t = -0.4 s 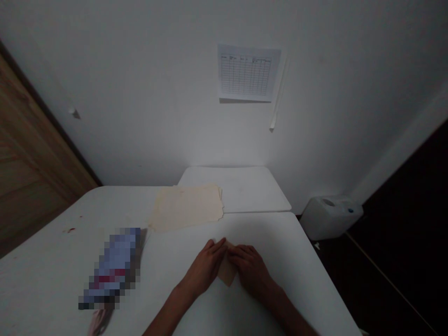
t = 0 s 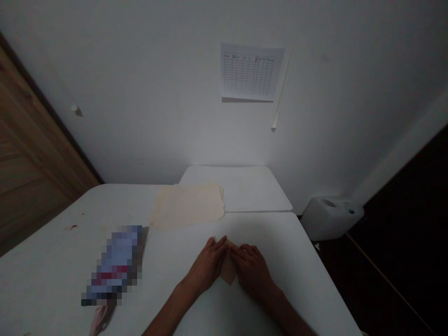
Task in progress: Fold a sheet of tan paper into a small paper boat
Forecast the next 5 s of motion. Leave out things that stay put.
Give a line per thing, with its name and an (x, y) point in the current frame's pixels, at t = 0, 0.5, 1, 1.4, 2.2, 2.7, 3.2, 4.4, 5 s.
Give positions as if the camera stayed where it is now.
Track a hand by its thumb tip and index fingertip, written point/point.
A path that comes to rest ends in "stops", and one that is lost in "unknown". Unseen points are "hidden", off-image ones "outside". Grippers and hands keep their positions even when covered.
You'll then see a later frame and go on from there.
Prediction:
folded tan paper: (229, 264) (231, 262) (230, 262) (229, 266) (231, 262) (230, 261) (232, 262) (227, 252) (227, 255)
left hand: (226, 254)/(231, 254) (226, 253)/(229, 256) (226, 254)/(231, 254) (225, 254)/(234, 245) (225, 254)/(229, 256) (224, 254)/(230, 255) (225, 255)/(230, 254) (213, 247)/(216, 248) (214, 265)/(221, 264)
right hand: (237, 261)/(228, 254) (243, 265)/(234, 258) (240, 260)/(236, 253) (234, 253)/(229, 242) (241, 269)/(232, 258) (253, 265)/(241, 255) (256, 266)/(244, 254) (239, 243)/(237, 245) (246, 260)/(236, 256)

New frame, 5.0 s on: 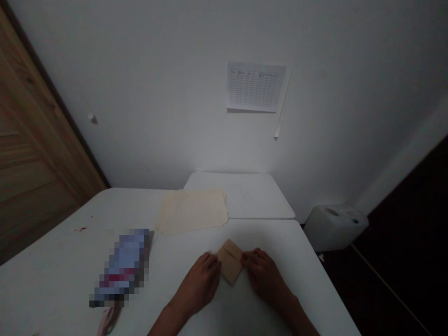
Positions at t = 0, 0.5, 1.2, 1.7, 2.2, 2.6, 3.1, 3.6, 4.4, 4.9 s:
left hand: (218, 271)/(225, 271) (223, 268)/(226, 270) (215, 262)/(219, 250) (213, 258)/(214, 262) (225, 282)/(227, 244) (226, 279)/(234, 265) (229, 280)/(238, 268) (231, 279)/(238, 273) (233, 280)/(237, 277) (233, 278)/(237, 278)
right hand: (249, 267)/(239, 263) (241, 263)/(236, 259) (244, 257)/(241, 247) (245, 255)/(244, 255) (248, 253)/(245, 257) (247, 255)/(242, 257) (245, 261)/(240, 262) (241, 260)/(241, 262) (242, 262)/(237, 262) (242, 266)/(234, 259)

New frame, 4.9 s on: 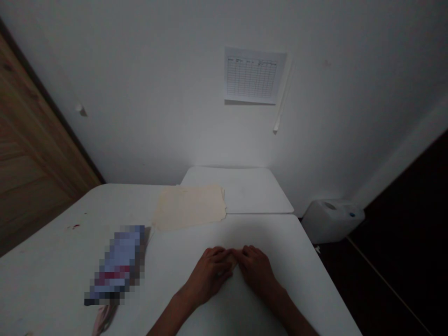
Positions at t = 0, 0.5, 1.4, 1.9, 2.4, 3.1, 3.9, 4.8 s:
left hand: (232, 273)/(235, 272) (232, 272)/(235, 272) (231, 273)/(234, 274) (229, 269)/(235, 271) (228, 267)/(233, 271) (224, 266)/(234, 264) (228, 270)/(236, 261) (226, 269)/(234, 265)
right hand: (240, 260)/(232, 254) (242, 261)/(234, 251) (245, 260)/(244, 251) (242, 255)/(237, 252) (233, 261)/(230, 253) (231, 272)/(228, 255) (234, 273)/(237, 247) (231, 269)/(229, 254)

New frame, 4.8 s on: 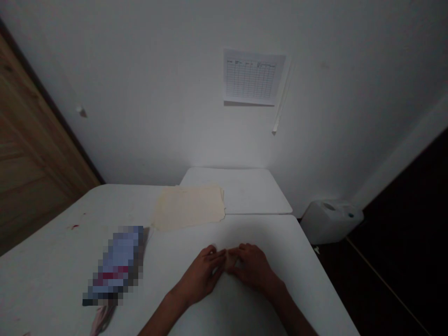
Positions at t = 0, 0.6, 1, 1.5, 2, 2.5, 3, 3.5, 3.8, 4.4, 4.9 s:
folded tan paper: (229, 259) (225, 261) (223, 260) (225, 259) (225, 259) (229, 254) stops
left hand: (224, 269)/(233, 265) (213, 269)/(225, 256) (203, 269)/(212, 255) (216, 260)/(220, 253) (215, 266)/(217, 262) (226, 268)/(231, 262) (222, 270)/(228, 270) (227, 268)/(233, 266) (225, 269)/(233, 266) (230, 268)/(235, 269) (229, 269)/(233, 269)
right hand: (229, 269)/(228, 255) (229, 274)/(227, 252) (229, 275)/(227, 252) (229, 276)/(229, 249) (231, 278)/(231, 251) (234, 269)/(232, 256) (235, 264)/(236, 265) (239, 266)/(236, 268) (241, 272)/(236, 270) (241, 272)/(238, 271) (240, 265)/(237, 266)

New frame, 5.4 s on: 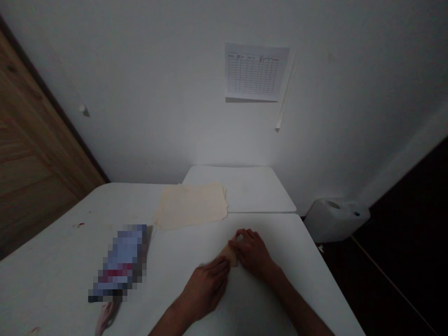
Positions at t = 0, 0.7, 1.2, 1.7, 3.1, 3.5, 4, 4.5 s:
folded tan paper: (230, 256) (226, 257) (228, 252) (224, 243) (226, 245) (229, 254) stops
left hand: (225, 280)/(236, 272) (208, 281)/(216, 270) (219, 252)/(221, 243) (215, 238)/(211, 232) (221, 249)/(220, 231) (219, 254)/(226, 237) (219, 253)/(228, 246) (220, 254)/(227, 243)
right hand: (236, 249)/(230, 243) (237, 249)/(233, 235) (239, 245)/(240, 241) (232, 248)/(235, 251) (235, 248)/(231, 238) (237, 248)/(232, 243) stops

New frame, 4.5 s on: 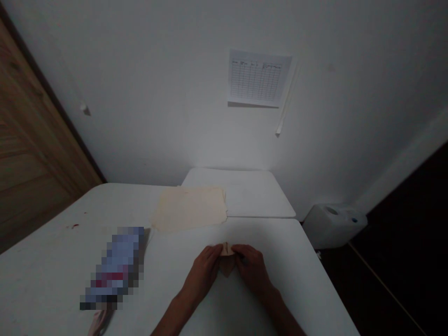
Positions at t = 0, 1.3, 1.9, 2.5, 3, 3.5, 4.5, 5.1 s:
left hand: (220, 259)/(226, 248) (226, 270)/(234, 264) (228, 273)/(232, 261) (226, 274)/(228, 262) (224, 275)/(229, 259) (222, 278)/(225, 268) (224, 251)/(227, 253) (221, 256)/(227, 257)
right hand: (238, 255)/(231, 249) (234, 269)/(225, 271) (232, 270)/(229, 267) (232, 270)/(229, 266) (230, 270)/(231, 269) (231, 269)/(233, 265) (233, 251)/(231, 251) (237, 253)/(233, 255)

